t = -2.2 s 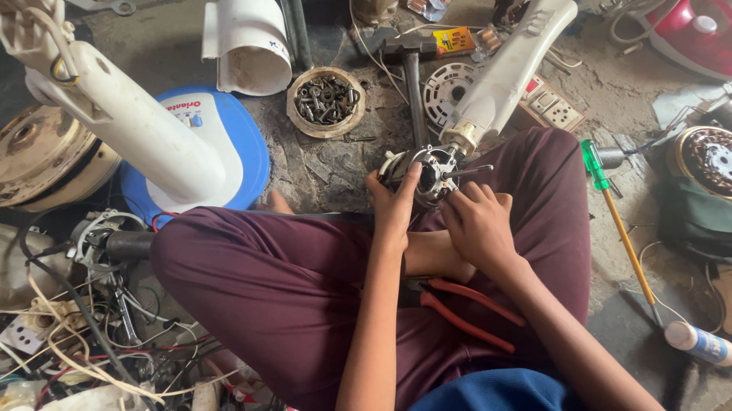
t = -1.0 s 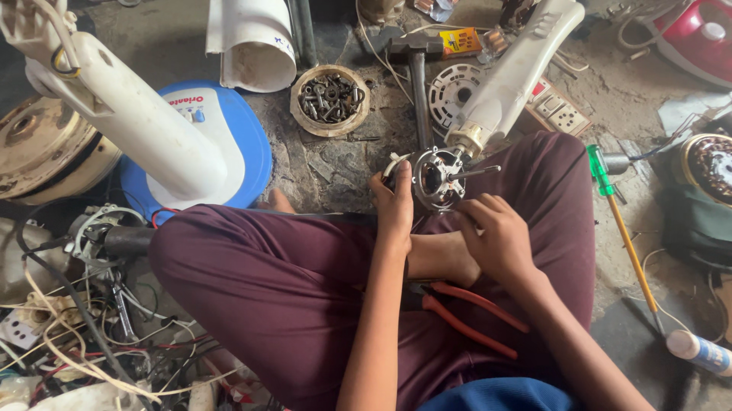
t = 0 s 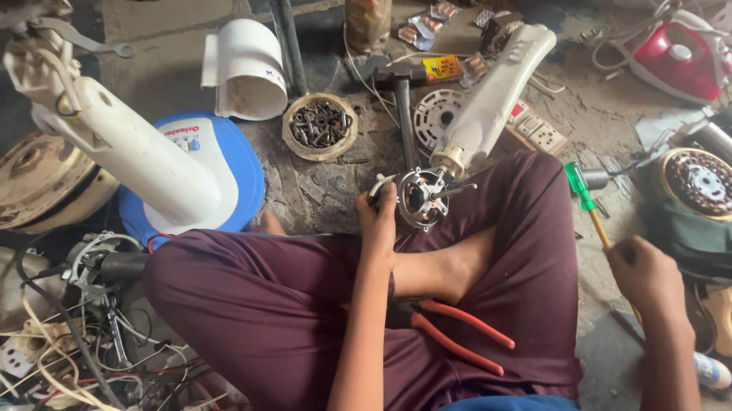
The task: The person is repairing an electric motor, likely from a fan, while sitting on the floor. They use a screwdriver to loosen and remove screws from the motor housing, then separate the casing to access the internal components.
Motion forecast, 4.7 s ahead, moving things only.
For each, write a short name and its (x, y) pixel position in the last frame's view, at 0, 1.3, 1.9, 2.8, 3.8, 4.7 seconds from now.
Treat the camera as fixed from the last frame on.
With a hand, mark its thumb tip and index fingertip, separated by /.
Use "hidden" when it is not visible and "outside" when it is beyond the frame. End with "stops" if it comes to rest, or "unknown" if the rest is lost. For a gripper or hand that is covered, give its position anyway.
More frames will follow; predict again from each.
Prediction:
motor stator with copper windings and shaft: (403, 196) (408, 186) (414, 183) (422, 176) (426, 174) (409, 173)
silver spoked motor housing cover: (422, 198) (414, 174) (427, 170) (435, 164) (449, 161) (444, 77)
long white plastic fan arm: (495, 97) (511, 94) (520, 97) (564, 104) (575, 114) (541, 134)
left hand: (390, 186)/(380, 187) (431, 202)/(379, 165) (424, 210)/(393, 165) (426, 176)/(418, 163) (422, 181)/(420, 169) (429, 179)/(419, 166)
right hand: (608, 250)/(620, 252) (441, 204)/(394, 148) (460, 196)/(407, 138) (456, 195)/(419, 132) (473, 197)/(437, 126) (473, 75)/(446, 68)

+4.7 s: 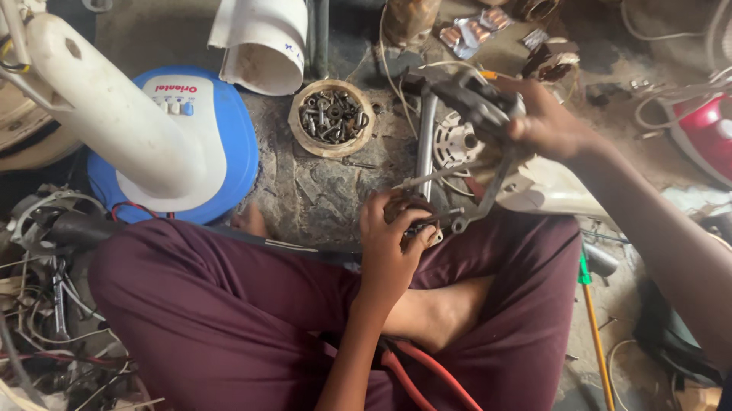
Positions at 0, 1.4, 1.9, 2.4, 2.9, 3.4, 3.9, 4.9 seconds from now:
motor stator with copper windings and shaft: (412, 219) (417, 216) (420, 217) (425, 218) (427, 218) (430, 223) (431, 230) (437, 233)
silver spoked motor housing cover: (480, 120) (404, 105) stops
round beige dish of screws: (332, 118) (332, 118) (332, 118) (332, 118) (332, 118) (332, 118) (347, 127) (317, 173)
left hand: (433, 232)/(425, 215) (444, 237)/(398, 190) (446, 241)/(401, 192) (451, 241)/(405, 192) (453, 238)/(409, 192) (453, 242)/(410, 196) (453, 250)/(415, 202) (459, 255)/(419, 205)
right hand: (517, 137)/(485, 106) (453, 196)/(442, 189) (463, 206)/(460, 178) (453, 194)/(471, 184) (469, 204)/(472, 191) (425, 189)/(413, 176) (379, 122)/(385, 114) (351, 210)/(327, 175)

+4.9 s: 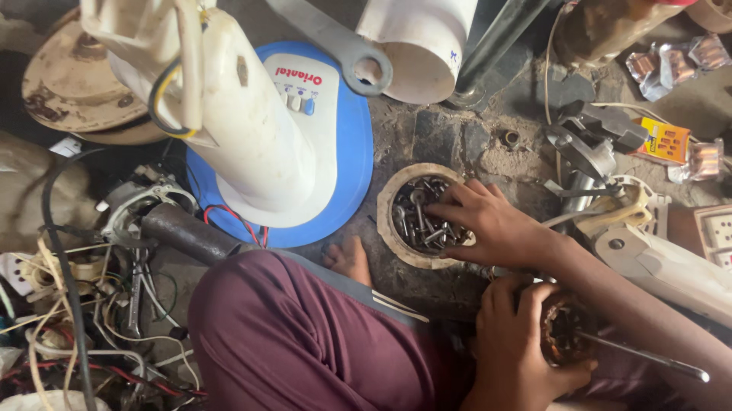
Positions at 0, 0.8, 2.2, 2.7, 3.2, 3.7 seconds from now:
motor stator with copper windings and shaft: (565, 329) (566, 325) (577, 333) (580, 333) (583, 332) (588, 336)
left hand: (588, 364)/(550, 287) (591, 361)/(551, 286) (604, 368)/(561, 293) (605, 368)/(560, 295) (609, 370)/(564, 297) (612, 372)/(568, 293)
right hand: (446, 255)/(424, 205) (446, 256)/(422, 177) (453, 222)/(448, 212) (470, 218)/(461, 208) (462, 215)/(457, 204) (469, 212)/(463, 195)

